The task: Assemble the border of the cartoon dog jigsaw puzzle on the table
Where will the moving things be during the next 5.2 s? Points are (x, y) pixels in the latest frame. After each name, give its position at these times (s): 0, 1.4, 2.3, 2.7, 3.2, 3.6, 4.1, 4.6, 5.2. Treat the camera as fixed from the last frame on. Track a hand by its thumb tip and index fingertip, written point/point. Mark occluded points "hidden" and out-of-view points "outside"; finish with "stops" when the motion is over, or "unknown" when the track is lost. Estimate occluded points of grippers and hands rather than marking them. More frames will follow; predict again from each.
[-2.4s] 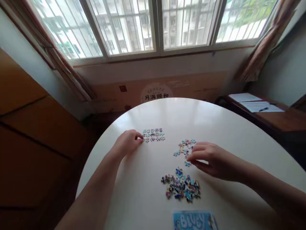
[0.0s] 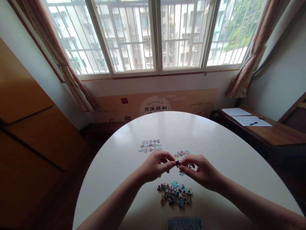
dark blue puzzle piece: (178, 164) (142, 156) hidden hidden (142, 155) stops
light blue puzzle piece: (175, 185) (175, 185) (175, 185) (167, 174) (165, 173) (161, 166) (158, 159) (161, 153) (162, 153)
left hand: (176, 164)/(175, 165) (141, 155)/(137, 156) (156, 158)/(145, 162) (157, 161)/(150, 164) (161, 175)/(164, 174) (159, 161)/(157, 161) (155, 159)/(159, 160) (160, 154)/(161, 156) (163, 163)/(162, 165)
right hand: (180, 168)/(181, 172) (185, 162)/(185, 167) (185, 178)/(177, 183) (183, 181)/(168, 175) (190, 163)/(179, 166) (188, 165)/(178, 168) (187, 165)/(178, 168) (187, 165)/(178, 167) (189, 171)/(182, 176)

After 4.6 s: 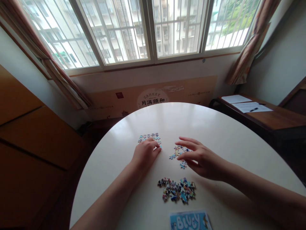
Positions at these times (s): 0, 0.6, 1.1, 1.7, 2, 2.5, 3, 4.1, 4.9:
blue patterned puzzle piece: (184, 181) (184, 181) (177, 172) (174, 172) (153, 162) (153, 151) (154, 151) (156, 149) hidden
left hand: (159, 148)/(159, 150) (162, 158)/(161, 160) (159, 180)/(158, 181) (167, 174)/(174, 176) (148, 162)/(154, 164) (151, 151)/(151, 154) (151, 152)/(155, 153) (154, 149)/(156, 150) (160, 165)/(162, 167)
right hand: (187, 158)/(178, 161) (190, 163)/(182, 170) (189, 173)/(178, 177) (191, 158)/(179, 160) (192, 158)/(180, 162) (191, 159)/(180, 162) (191, 159)/(180, 162) (190, 160)/(181, 163) (196, 184)/(194, 188)

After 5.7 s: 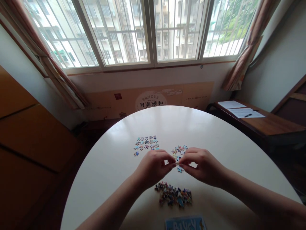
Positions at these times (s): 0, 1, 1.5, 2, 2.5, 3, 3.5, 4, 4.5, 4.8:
pale blue patterned puzzle piece: (177, 162) (147, 160) (148, 153) stops
navy and white puzzle piece: hidden hidden hidden hidden hidden hidden hidden hidden (189, 191) (188, 184)
left hand: (176, 166)/(177, 167) (142, 161)/(147, 161) (145, 154)/(148, 155) (145, 153)/(148, 153) (153, 153)/(155, 152) (151, 153)/(154, 151) (146, 152)/(147, 153) (145, 153)/(148, 153) (157, 159)/(154, 161) (154, 175)/(154, 177)
right hand: (181, 165)/(180, 169) (186, 157)/(181, 158) (185, 160)/(181, 161) (185, 161)/(180, 162) (184, 162)/(180, 164) (185, 162)/(180, 164) (185, 162)/(181, 164) (185, 162)/(181, 164) (192, 193)/(188, 196) (195, 187)/(193, 192)

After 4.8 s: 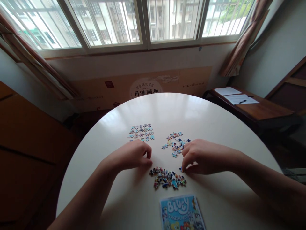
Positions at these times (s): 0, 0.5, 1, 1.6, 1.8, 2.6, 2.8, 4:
navy and white puzzle piece: (182, 169) (163, 162) (157, 160) (152, 150) (152, 149) (153, 145) stops
left hand: (148, 163)/(148, 164) (152, 159)/(157, 159) (152, 159)/(160, 161) (149, 150)/(154, 149) (149, 151)/(154, 150) (150, 147)/(153, 147) (152, 145)/(153, 146) (150, 167)/(146, 167)
right hand: (189, 171)/(186, 175) (174, 160)/(163, 162) (180, 148)/(173, 152) (181, 148)/(174, 153) (182, 149)/(174, 154) (183, 151)/(175, 157) (185, 168)/(180, 174) (186, 167)/(181, 168)

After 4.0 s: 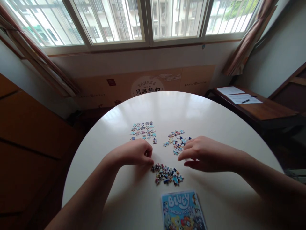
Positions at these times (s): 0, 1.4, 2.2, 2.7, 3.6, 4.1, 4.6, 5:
multicolored puzzle piece: hidden (175, 150) (176, 153) (177, 153) hidden hidden (139, 143) (138, 140)
left hand: (151, 163)/(147, 163) (175, 153)/(173, 156) (134, 140)/(122, 149) (132, 138)/(122, 146) (146, 143)/(145, 150) (134, 144)/(135, 147) (135, 145)/(139, 145) (135, 142)/(138, 142)
right hand: (186, 163)/(181, 165) (180, 154)/(178, 152) (181, 156)/(176, 154) (181, 155)/(176, 155) (178, 153)/(170, 143) (179, 149)/(174, 150) stops

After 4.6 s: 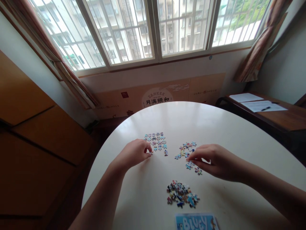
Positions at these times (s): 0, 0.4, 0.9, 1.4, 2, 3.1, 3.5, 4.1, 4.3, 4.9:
left hand: (148, 155)/(151, 155) (148, 152)/(151, 153) (141, 141)/(142, 143) (146, 144)/(149, 145) (148, 145)/(150, 146) (142, 144)/(144, 144) (143, 141)/(146, 141) (143, 141)/(146, 141) (142, 138)/(145, 138) (139, 139)/(145, 137)

